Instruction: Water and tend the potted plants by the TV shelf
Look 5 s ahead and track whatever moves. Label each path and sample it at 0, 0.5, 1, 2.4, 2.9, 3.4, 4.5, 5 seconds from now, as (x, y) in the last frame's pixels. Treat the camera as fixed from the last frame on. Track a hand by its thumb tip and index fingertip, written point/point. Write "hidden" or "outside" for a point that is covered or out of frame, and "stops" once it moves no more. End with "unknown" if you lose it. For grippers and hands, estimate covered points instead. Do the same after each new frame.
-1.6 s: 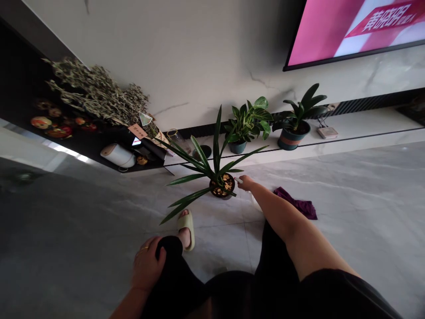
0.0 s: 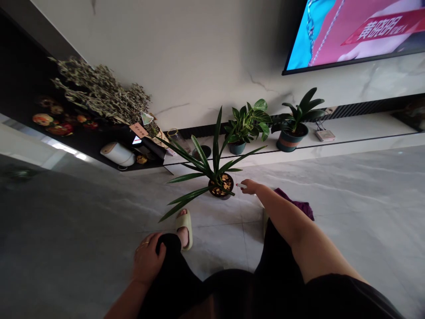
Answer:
white translucent spray bottle: (258, 200) (258, 201) hidden (245, 236) (237, 240) (240, 240) (242, 236) (242, 235)
left hand: (161, 242)/(162, 234) (161, 242)/(163, 234) (161, 242)/(162, 234) (158, 247)/(161, 237) (155, 251)/(158, 241) (153, 253)/(155, 242) (154, 252)/(157, 242) (154, 252)/(158, 241)

